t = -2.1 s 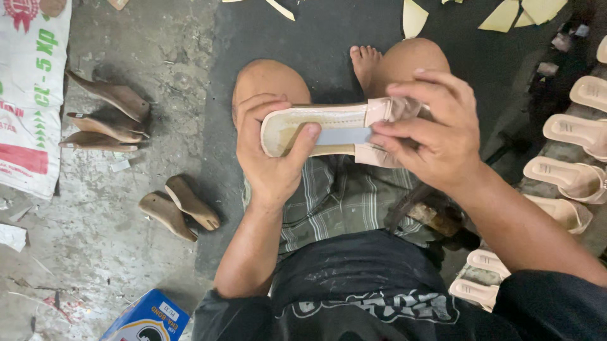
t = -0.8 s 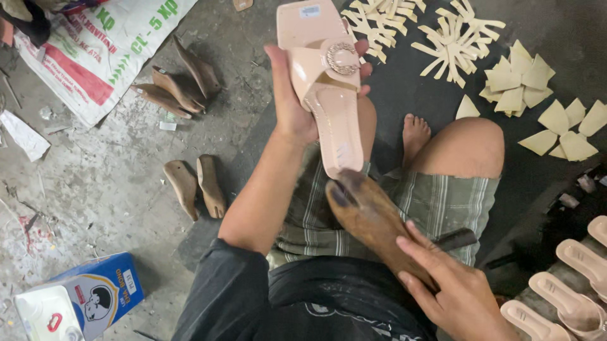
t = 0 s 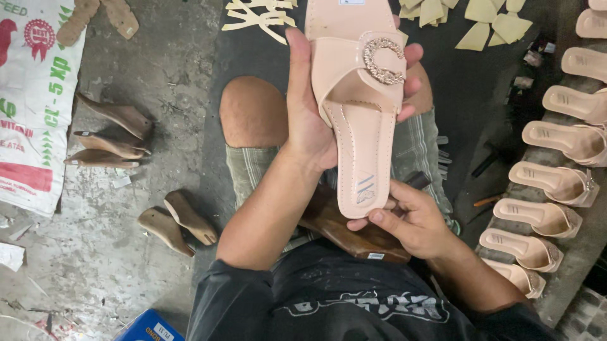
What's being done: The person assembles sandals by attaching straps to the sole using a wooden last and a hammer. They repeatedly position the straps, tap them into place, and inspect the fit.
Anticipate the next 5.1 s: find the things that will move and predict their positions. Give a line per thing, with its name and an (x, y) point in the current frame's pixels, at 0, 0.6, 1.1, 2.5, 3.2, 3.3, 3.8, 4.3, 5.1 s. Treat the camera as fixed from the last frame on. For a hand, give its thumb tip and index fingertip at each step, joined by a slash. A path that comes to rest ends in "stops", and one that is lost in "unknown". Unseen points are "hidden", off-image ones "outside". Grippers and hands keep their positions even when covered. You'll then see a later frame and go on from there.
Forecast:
pink sandal with rhinestone buckle: (358, 99) (429, 89) (422, 102) outside outside outside hidden hidden hidden
brown wooden shoe last: (349, 234) (349, 234) (349, 234) (349, 234) (349, 234) (349, 234) (340, 226) (368, 171) (365, 206)
pink sandal sole: hidden hidden hidden outside outside outside (365, 109) (225, 145) (350, 169)
left hand: (283, 43)/(385, 42) (391, 137)/(389, 131) (385, 142)/(381, 156) (337, 124)/(338, 108) (336, 130)/(337, 114) (340, 129)/(343, 113) (303, 124)/(342, 101) (174, 172)/(261, 117) (325, 154)/(388, 161)
right hand: (374, 212)/(359, 187) (438, 155)/(426, 127) (441, 148)/(411, 154) outside outside outside (374, 236)/(372, 197) (395, 199)/(396, 160) (409, 134)/(405, 114)

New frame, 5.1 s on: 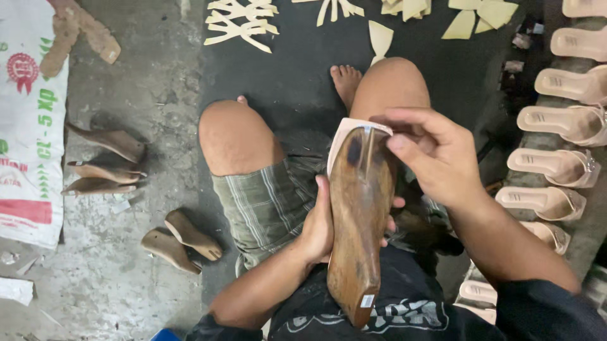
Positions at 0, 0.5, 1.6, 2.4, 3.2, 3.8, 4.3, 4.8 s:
brown wooden shoe last: (358, 223) (353, 211) (316, 161) (363, 210) (351, 243) (366, 253) (381, 248) (372, 253)
pink sandal sole: (336, 194) (345, 168) (313, 101) (364, 153) (336, 232) (348, 222) (352, 219) (346, 226)
pink bow strap with rhinestone buckle: hidden hidden (464, 22) (388, 173) (350, 218) (370, 224) (384, 209) (377, 218)
left hand: (312, 173)/(378, 172) (321, 170)/(336, 157) (305, 124)/(296, 118) (358, 156)/(354, 125) (321, 216)/(335, 163) (331, 213)/(326, 188) (331, 186)/(342, 187) (327, 197)/(326, 185)
right hand: (395, 146)/(389, 126) (377, 141)/(368, 128) (470, 24)/(479, 20) (427, 166)/(429, 140) (397, 193)/(393, 188) (417, 203)/(419, 203) (444, 191)/(438, 188) (433, 196)/(427, 191)

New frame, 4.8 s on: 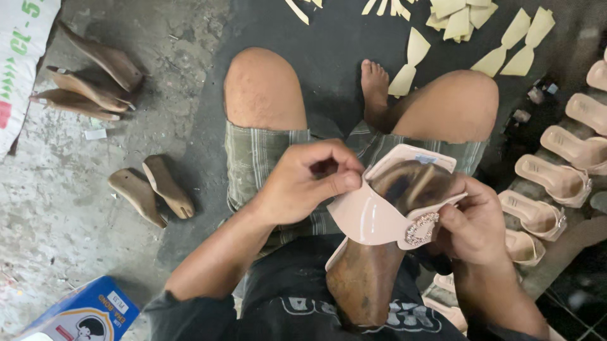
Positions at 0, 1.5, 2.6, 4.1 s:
brown wooden shoe last: (377, 248) (346, 235) (382, 254) hidden
pink sandal sole: (379, 213) (348, 205) (375, 222) (394, 203)
pink bow strap with rhinestone buckle: (394, 216) (353, 208) (387, 232) (391, 205)
left hand: (360, 181)/(359, 169) (359, 200)/(367, 167) (390, 223)/(370, 147) (392, 237)/(385, 180)
right hand: (449, 210)/(440, 204) (392, 207)/(367, 186) (393, 182)/(373, 172) (423, 198)/(415, 178)

